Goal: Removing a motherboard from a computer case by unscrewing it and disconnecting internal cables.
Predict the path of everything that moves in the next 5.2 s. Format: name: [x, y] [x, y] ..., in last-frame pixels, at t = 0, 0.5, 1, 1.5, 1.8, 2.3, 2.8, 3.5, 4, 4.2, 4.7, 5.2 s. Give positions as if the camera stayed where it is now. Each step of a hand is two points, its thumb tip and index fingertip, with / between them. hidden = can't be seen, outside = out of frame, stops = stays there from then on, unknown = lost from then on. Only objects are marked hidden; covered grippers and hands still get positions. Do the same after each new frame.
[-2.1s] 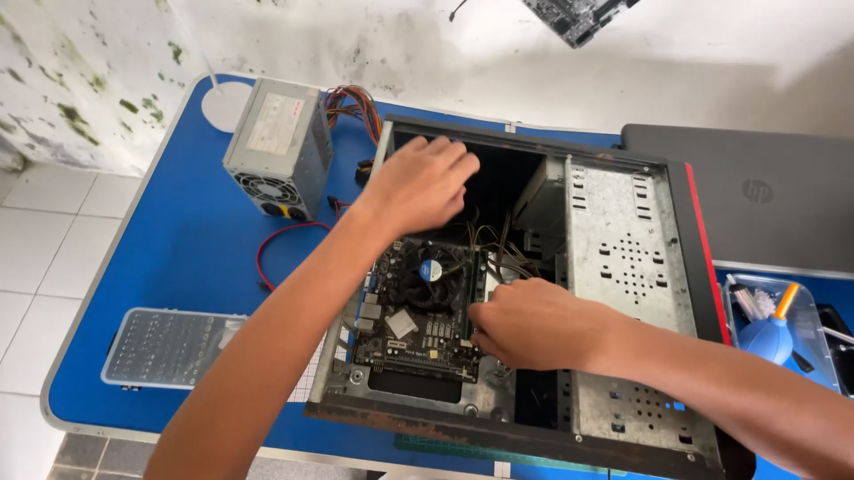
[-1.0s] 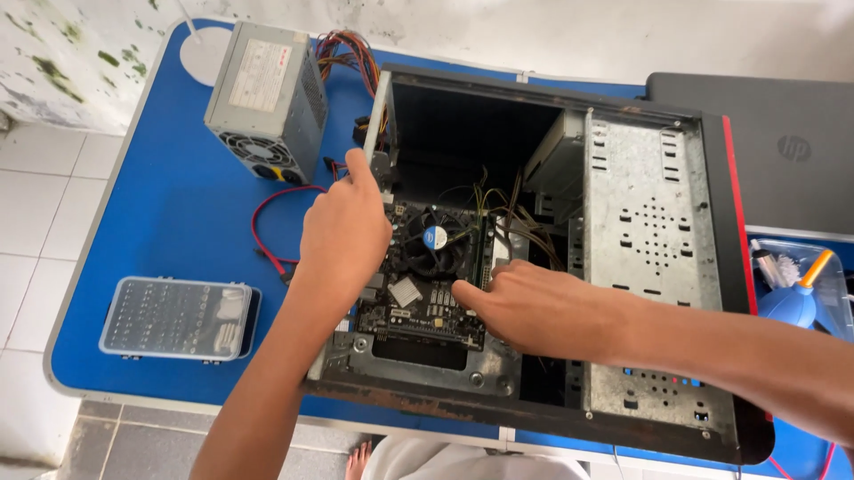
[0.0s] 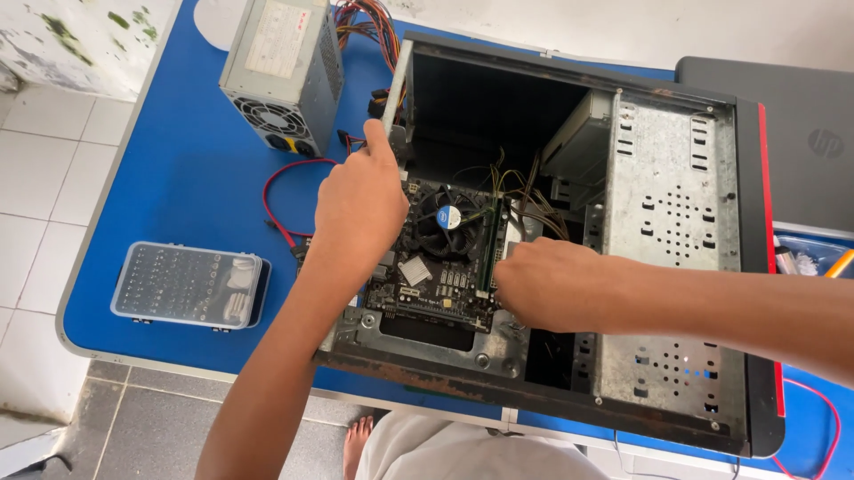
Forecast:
left hand: [379, 182]/[369, 129] [378, 182]/[367, 128] [388, 183]/[369, 129] [388, 181]/[368, 130] [387, 182]/[368, 132] [394, 183]/[370, 134] [397, 181]/[370, 135] [404, 183]/[374, 139] stops
right hand: [517, 294]/[546, 312] [513, 310]/[519, 307] [493, 287]/[532, 295] [526, 320]/[483, 295] [531, 328]/[490, 306] [499, 309]/[489, 287] [499, 301]/[499, 279] [483, 317]/[486, 275] [490, 317]/[488, 278] [495, 287]/[509, 276] [484, 297]/[507, 280] [475, 300]/[507, 271]

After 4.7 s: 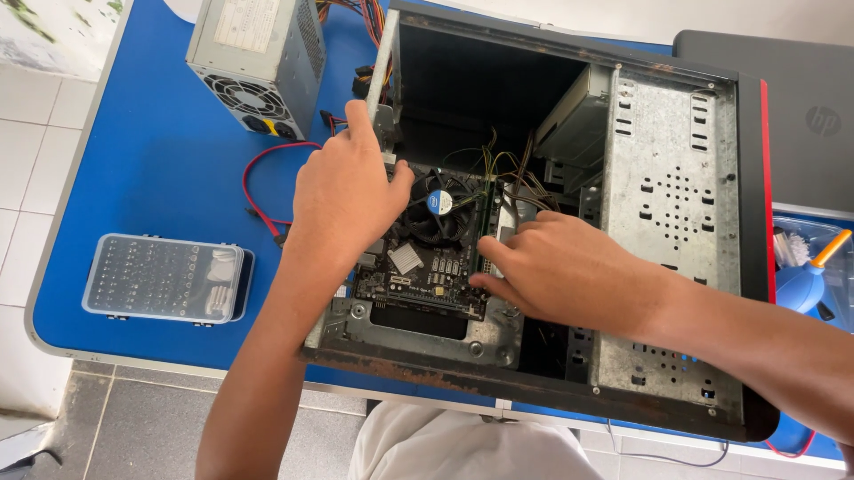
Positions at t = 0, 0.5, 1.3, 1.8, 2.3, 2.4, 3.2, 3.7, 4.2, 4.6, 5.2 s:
right hand: [480, 285]/[503, 267] [471, 289]/[503, 258] [488, 313]/[481, 265] [488, 312]/[478, 258] [485, 323]/[480, 265] [480, 310]/[494, 262] [507, 288]/[490, 269] [496, 280]/[501, 264] [490, 274]/[509, 260] [483, 298]/[504, 260] [500, 282]/[519, 265]

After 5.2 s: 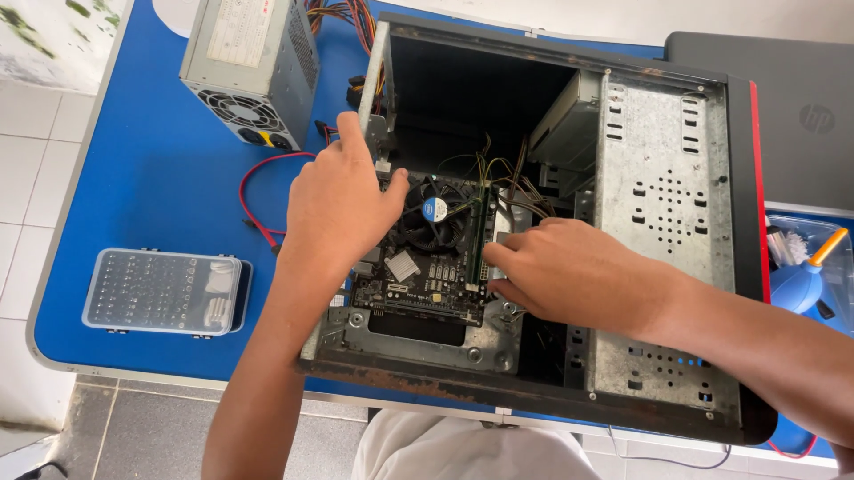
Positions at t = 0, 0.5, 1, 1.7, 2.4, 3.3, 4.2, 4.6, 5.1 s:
right hand: [494, 290]/[513, 272] [499, 295]/[511, 286] [503, 297]/[512, 288] [486, 308]/[504, 281] [496, 294]/[507, 286] [490, 281]/[498, 261] [504, 297]/[494, 275] [506, 293]/[500, 277] [502, 295]/[501, 277]

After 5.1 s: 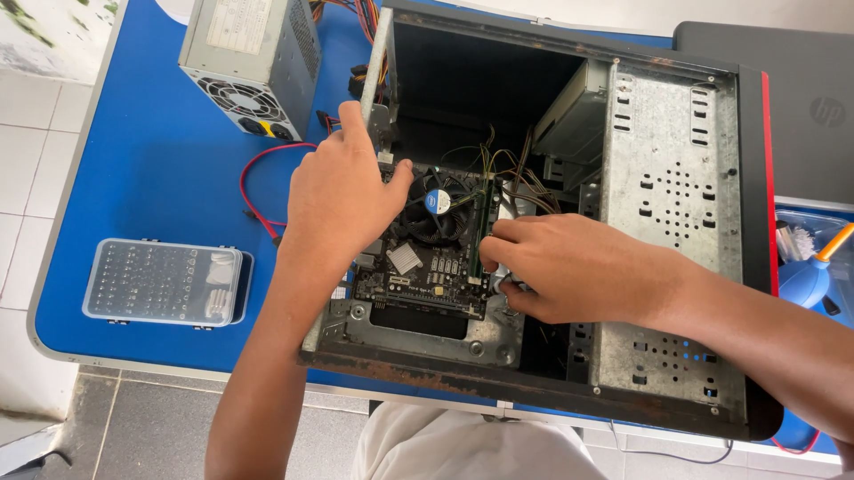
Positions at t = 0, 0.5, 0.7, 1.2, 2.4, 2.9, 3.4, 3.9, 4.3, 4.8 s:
silver screwdriver with black cap: [502, 276] [506, 280] hidden hidden [532, 265] [532, 269] [532, 266] [543, 258] [552, 250] [567, 239]
left hand: [400, 164]/[357, 123] [400, 165]/[357, 125] [400, 164]/[357, 124] [402, 162]/[357, 117] [453, 263]/[450, 260] [472, 272]/[469, 284] [473, 270]/[470, 285] [479, 282]/[474, 286] [484, 292]/[478, 290] [483, 255]/[485, 253]
right hand: [505, 288]/[504, 271] [503, 301]/[487, 258] [485, 290]/[504, 261] [504, 287]/[518, 280] [520, 277]/[533, 272] [528, 285]/[543, 276] [525, 279]/[543, 275] [528, 274]/[543, 280] [531, 278]/[546, 279] [537, 275]/[546, 252]

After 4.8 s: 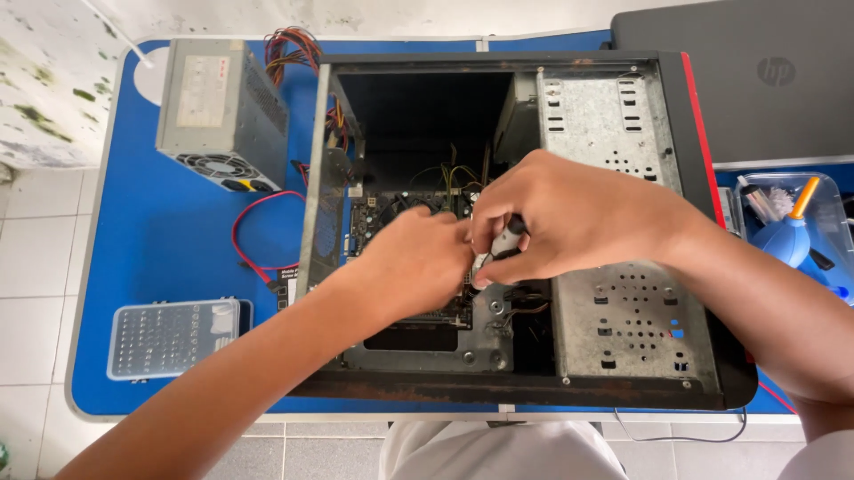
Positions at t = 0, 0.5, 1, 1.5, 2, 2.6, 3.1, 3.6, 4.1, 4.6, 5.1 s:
silver screwdriver with black cap: [502, 245] [407, 239] [266, 265] [247, 268] [285, 260] [373, 247] [390, 276] [384, 283] [375, 286] [374, 275] [380, 277]
left hand: [453, 269]/[457, 267] [388, 260]/[375, 260] [264, 293]/[252, 297] [275, 310]/[271, 309] [310, 320]/[304, 314] [336, 256]/[331, 245] [314, 258]/[298, 240] [317, 265]/[301, 243] [316, 262]/[300, 239] [312, 258]/[298, 239] [314, 261]/[306, 260]
right hand: [478, 284]/[486, 261] [389, 275]/[402, 268] [263, 304]/[311, 275] [242, 301]/[290, 273] [280, 279]/[329, 273] [360, 268]/[367, 263] [374, 288]/[377, 281] [370, 284]/[374, 279] [362, 301]/[367, 294] [365, 289]/[366, 282] [368, 284]/[367, 274]

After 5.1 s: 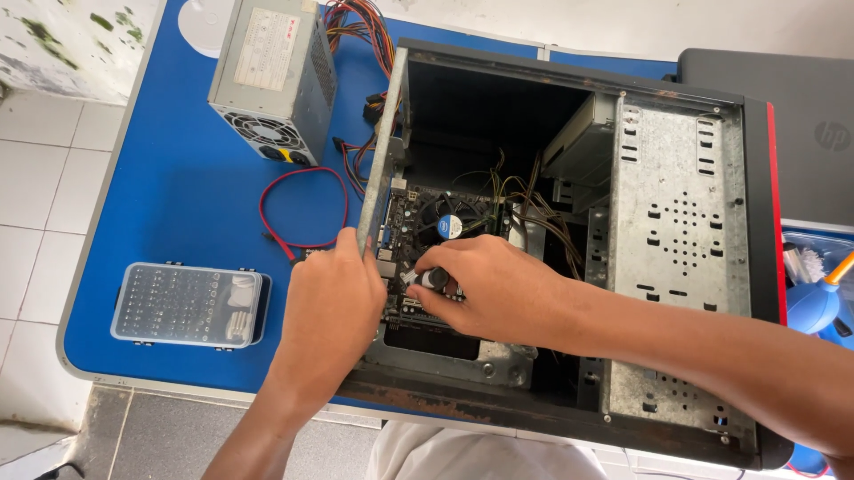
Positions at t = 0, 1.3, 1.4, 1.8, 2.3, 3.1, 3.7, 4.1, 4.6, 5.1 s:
silver screwdriver with black cap: [435, 279] [516, 129] [511, 123] [514, 144] [520, 138] [522, 145] [523, 145] [524, 143] [528, 141] [522, 149]
bundle of thin internal case wires: [531, 207] [534, 218] [535, 217] [544, 228] [560, 229] [565, 232] stops
left hand: [362, 249]/[350, 246] [396, 247]/[356, 259] [403, 245]/[361, 208] [445, 284]/[460, 199] [442, 262]/[472, 195] [437, 261]/[467, 199] [450, 260]/[471, 190] [446, 259]/[471, 189] [449, 267]/[469, 198] [446, 267]/[467, 204]
right hand: [424, 285]/[419, 273] [490, 135]/[509, 173] [485, 133]/[506, 158] [506, 151]/[516, 169] [496, 170]/[515, 169] [496, 184]/[521, 173] [498, 183]/[523, 173] [500, 181]/[523, 170] [514, 179]/[540, 159] [514, 189]/[539, 151]

